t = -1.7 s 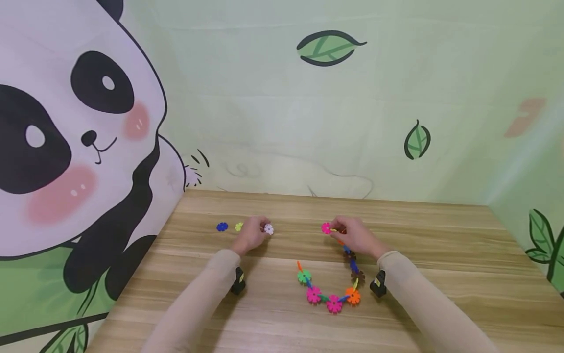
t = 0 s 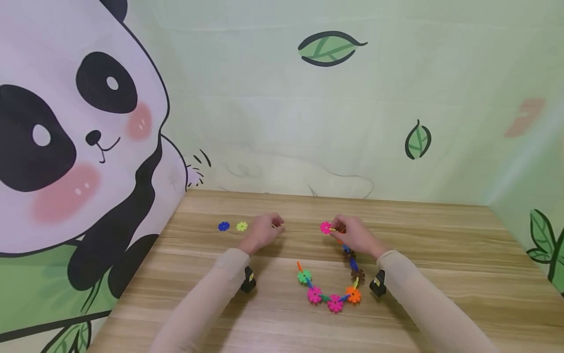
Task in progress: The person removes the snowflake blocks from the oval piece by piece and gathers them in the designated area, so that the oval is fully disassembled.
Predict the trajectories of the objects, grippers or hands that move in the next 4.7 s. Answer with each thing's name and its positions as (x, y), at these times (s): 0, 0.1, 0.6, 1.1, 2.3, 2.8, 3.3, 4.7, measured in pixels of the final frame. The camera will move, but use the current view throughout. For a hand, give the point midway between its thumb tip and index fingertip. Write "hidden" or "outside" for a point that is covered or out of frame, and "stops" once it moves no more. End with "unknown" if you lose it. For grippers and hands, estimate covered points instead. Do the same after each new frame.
pink snowflake block: (326, 227) (325, 228) (325, 229) (324, 230) (319, 230) (317, 232) (316, 233) (270, 226)
multicolored snowflake block chain: (353, 295) (354, 294) (354, 295) (355, 296) (355, 292) (362, 287) stops
left hand: (281, 222) (285, 223) (302, 223) (313, 223) (311, 224) (312, 225) (312, 226) (269, 219)

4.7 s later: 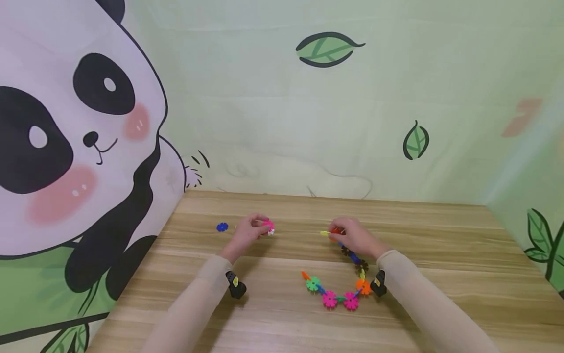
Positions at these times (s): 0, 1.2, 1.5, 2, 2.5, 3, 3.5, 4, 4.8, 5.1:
pink snowflake block: (269, 227) (227, 238) (223, 241) stops
left hand: (268, 220) (230, 234) (227, 237) (224, 237) (232, 230) (262, 226) (290, 226) (307, 229) stops

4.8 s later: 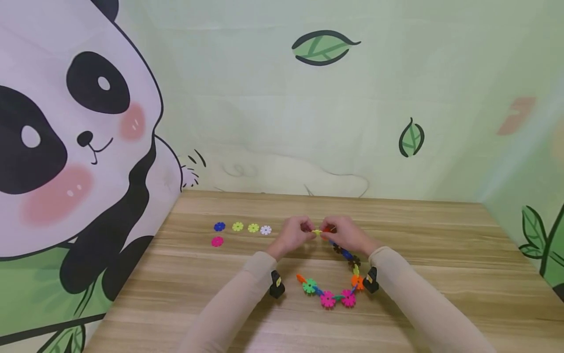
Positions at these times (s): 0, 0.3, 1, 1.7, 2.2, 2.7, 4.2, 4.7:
yellow snowflake block: (317, 232) (315, 233) (312, 233) (311, 233) (310, 232) (303, 229) (245, 232) (237, 236)
left hand: (309, 229) (307, 229) (304, 232) (308, 232) (307, 230) (300, 227) (247, 228) (238, 231)

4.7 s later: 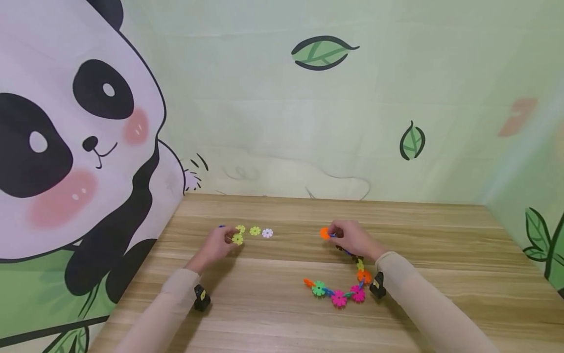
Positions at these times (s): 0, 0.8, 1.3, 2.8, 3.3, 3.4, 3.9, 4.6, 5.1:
orange snowflake block: (325, 233) (324, 233) (324, 232) (321, 233) (320, 233) (319, 234) (318, 236) (314, 236) (313, 238)
light blue snowflake block: (333, 235) (332, 235) (332, 234) (329, 235) (327, 235) (327, 236) (325, 237) (322, 238) (321, 239)
multicolored snowflake block chain: (365, 277) (364, 276) (363, 276) (361, 274) (360, 273) (360, 273) (360, 273) (360, 264) (361, 260)
left hand: (240, 234) (238, 240) (237, 237) (301, 225) (309, 226) (310, 227) (311, 230) stops

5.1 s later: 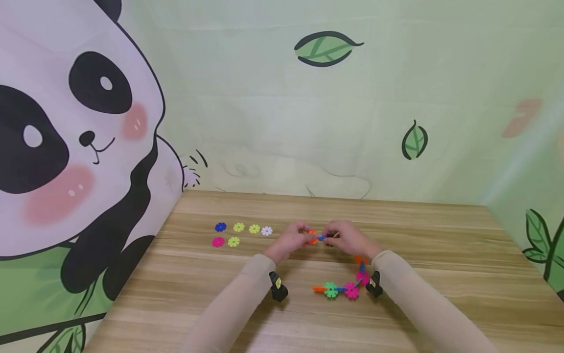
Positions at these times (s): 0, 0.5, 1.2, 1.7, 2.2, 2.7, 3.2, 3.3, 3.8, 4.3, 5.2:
orange snowflake block: (313, 237) (310, 235) (298, 234) (285, 236) (271, 239) (259, 242) (252, 244) stops
left hand: (310, 231) (306, 229) (297, 226) (285, 231) (272, 235) (261, 238) (253, 239) (253, 239) (252, 237) (268, 228) (306, 231)

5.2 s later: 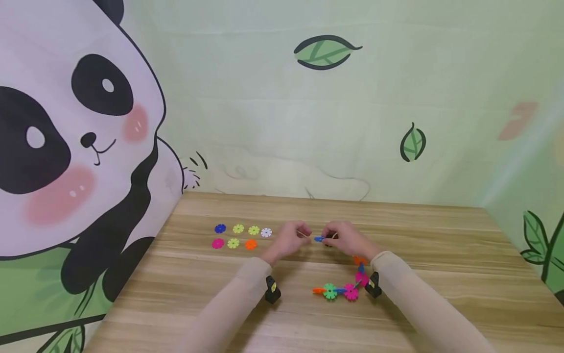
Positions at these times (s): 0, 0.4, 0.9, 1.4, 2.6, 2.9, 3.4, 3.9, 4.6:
light blue snowflake block: (319, 239) (317, 238) (318, 238) (317, 238) (315, 237) (315, 236) (314, 237) (312, 235) (299, 230)

